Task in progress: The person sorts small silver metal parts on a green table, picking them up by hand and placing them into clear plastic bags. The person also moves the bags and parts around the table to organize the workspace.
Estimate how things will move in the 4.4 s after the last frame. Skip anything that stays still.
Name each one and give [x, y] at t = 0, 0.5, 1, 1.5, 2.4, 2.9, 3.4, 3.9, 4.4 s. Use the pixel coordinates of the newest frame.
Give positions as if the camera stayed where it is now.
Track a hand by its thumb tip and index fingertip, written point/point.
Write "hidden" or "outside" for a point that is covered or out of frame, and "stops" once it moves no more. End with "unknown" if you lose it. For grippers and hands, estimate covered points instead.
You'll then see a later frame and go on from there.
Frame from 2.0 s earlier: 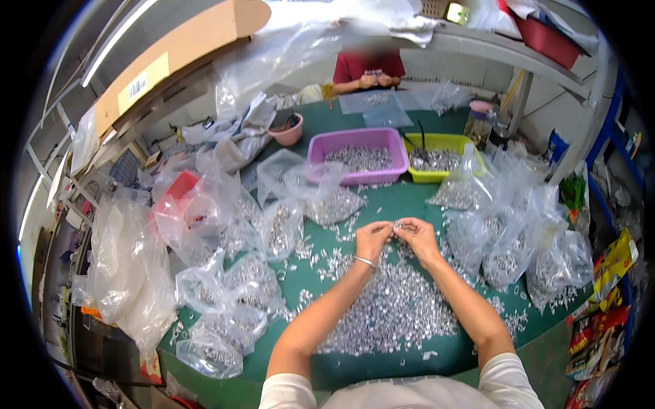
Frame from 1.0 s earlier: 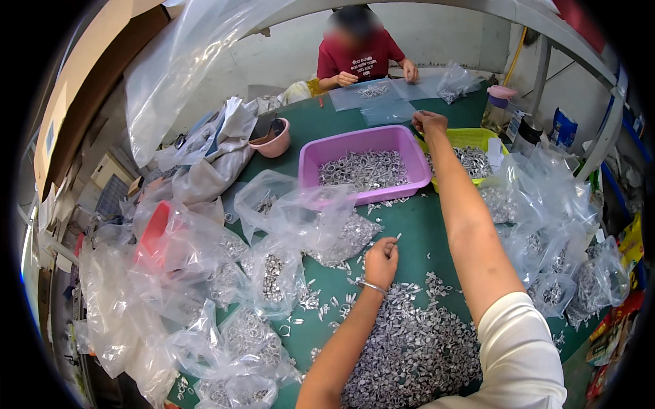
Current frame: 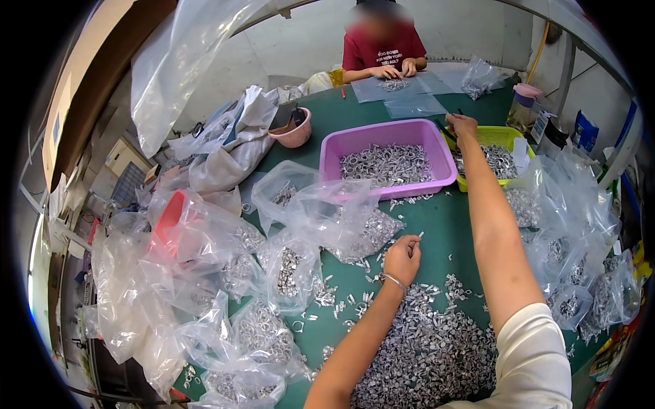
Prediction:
left hand: [416, 244]/[417, 238] [416, 245]/[418, 240] [417, 244]/[419, 241] [418, 243]/[420, 240] [421, 238]/[423, 235] [423, 237]/[424, 233] [424, 234]/[425, 222] [402, 336]/[405, 324] [444, 392]/[443, 383]
right hand: [444, 114]/[447, 115] [448, 117]/[451, 116] [450, 118]/[453, 118] [448, 117]/[452, 119] [388, 176]/[387, 175] [383, 204]/[381, 199] [432, 293]/[432, 292] [448, 342]/[446, 336] [449, 384]/[448, 381]

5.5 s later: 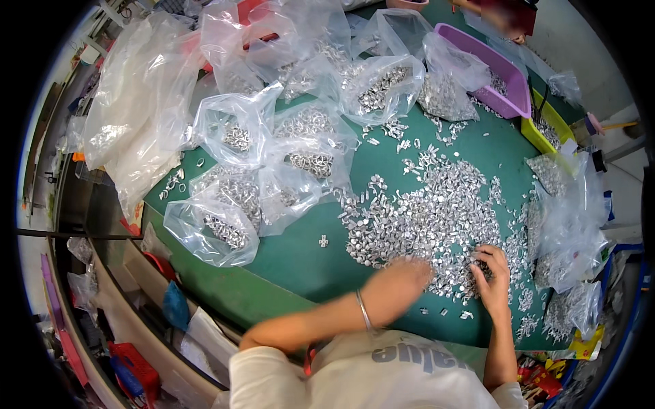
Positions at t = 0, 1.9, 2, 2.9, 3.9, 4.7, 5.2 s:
left hand: [414, 283]/[429, 270] [377, 86]/[374, 83] [383, 87]/[382, 82] [497, 143]/[496, 141] [455, 249]/[461, 241] [438, 255]/[448, 249] [440, 253]/[449, 248]
right hand: [471, 270]/[474, 260] [483, 258]/[485, 252] [482, 258]/[484, 253] [521, 170]/[521, 158] [522, 112]/[519, 115] [560, 118]/[558, 122] [562, 124]/[560, 129]

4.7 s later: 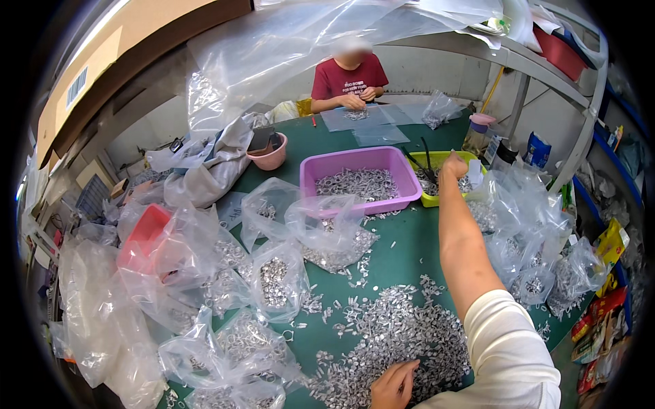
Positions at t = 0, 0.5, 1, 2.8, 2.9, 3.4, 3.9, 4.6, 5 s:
left hand: [407, 374]/[412, 365] [407, 372]/[412, 365] [408, 371]/[413, 364] [415, 367]/[421, 358] [418, 364]/[423, 355] [424, 363]/[430, 353] [419, 363]/[425, 355] outside outside/[423, 404]
right hand: [451, 150]/[452, 155] [456, 153]/[457, 158] [460, 158]/[461, 162] [438, 152]/[440, 150] [419, 189]/[420, 188] [351, 196]/[353, 189] [428, 299]/[424, 293] [456, 360]/[457, 353] [445, 344]/[449, 340]

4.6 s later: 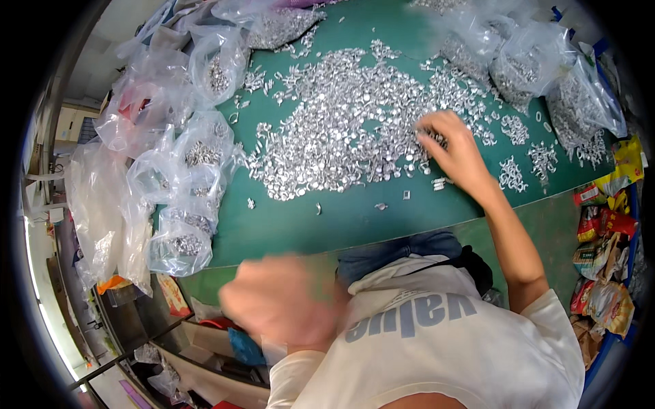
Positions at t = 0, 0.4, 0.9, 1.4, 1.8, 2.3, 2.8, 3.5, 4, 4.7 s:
small round silver metal part: [381, 207] [381, 207] [383, 201] [380, 202] [371, 203] [304, 222] [266, 227] [308, 223] [371, 207] hidden
small rectangular silver buckle: [406, 194] [406, 194] [406, 194] [406, 194] [409, 180] [364, 215] [317, 218] [429, 185] hidden hidden
left hand: [281, 295]/[300, 303] [382, 217]/[380, 200] [383, 214]/[384, 199] [387, 216]/[386, 199] [379, 217]/[376, 204] [323, 227]/[314, 217] [294, 227]/[284, 221] [331, 227]/[325, 217] [374, 218]/[371, 205] [356, 209]/[350, 192]
right hand: [420, 140]/[422, 132] [404, 118]/[409, 113] [417, 157]/[413, 136] [415, 185]/[411, 167] [417, 186]/[418, 176] [374, 216]/[373, 207] [328, 221]/[329, 214] [429, 196]/[431, 190] [432, 193]/[435, 181] [391, 206]/[390, 201]

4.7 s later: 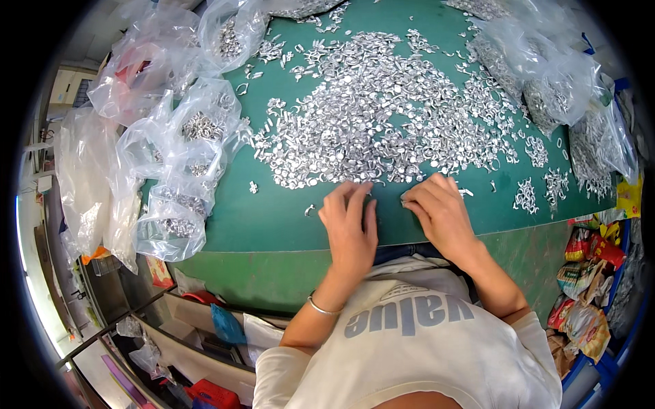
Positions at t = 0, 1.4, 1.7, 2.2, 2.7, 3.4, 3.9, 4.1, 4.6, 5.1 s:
left hand: [372, 204]/[370, 186] [369, 203]/[370, 193] [369, 202]/[369, 190] [372, 205]/[372, 189] [359, 183]/[360, 166] [353, 217]/[346, 199] [364, 216]/[361, 193] [326, 218]/[328, 202] [289, 215]/[283, 200] [342, 215]/[339, 202]
right hand: [409, 206]/[409, 202] [566, 78]/[571, 73] [544, 47]/[548, 41] [389, 178]/[386, 139] [392, 133]/[388, 108] [386, 201]/[380, 182] [416, 173]/[414, 158] [449, 182]/[448, 166] [405, 187]/[402, 160] [355, 185]/[348, 169]

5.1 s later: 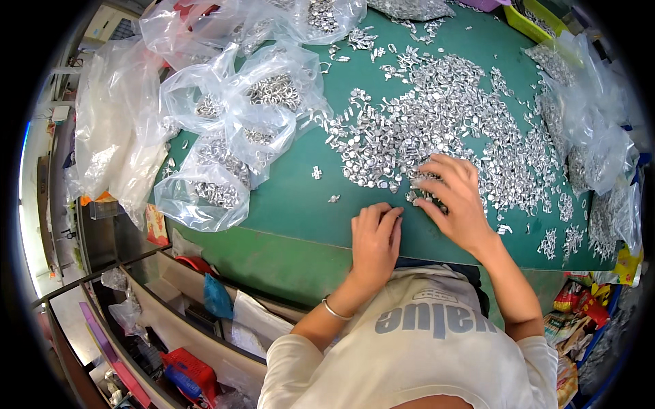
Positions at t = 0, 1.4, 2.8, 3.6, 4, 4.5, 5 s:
small curved silver metal part: [377, 211] [377, 211] [377, 211] [377, 211] [367, 224] [334, 209] hidden
left hand: [395, 221]/[398, 208] [364, 162]/[362, 152] [349, 155]/[351, 148] [360, 208]/[360, 202] [327, 204]/[326, 190] [336, 225]/[337, 217] [353, 219]/[354, 211]
right hand: [419, 197]/[419, 181] [400, 154]/[397, 138] [425, 145]/[423, 140] [412, 185]/[410, 157] [378, 231]/[373, 213] [350, 205]/[341, 191] [433, 183]/[436, 161]

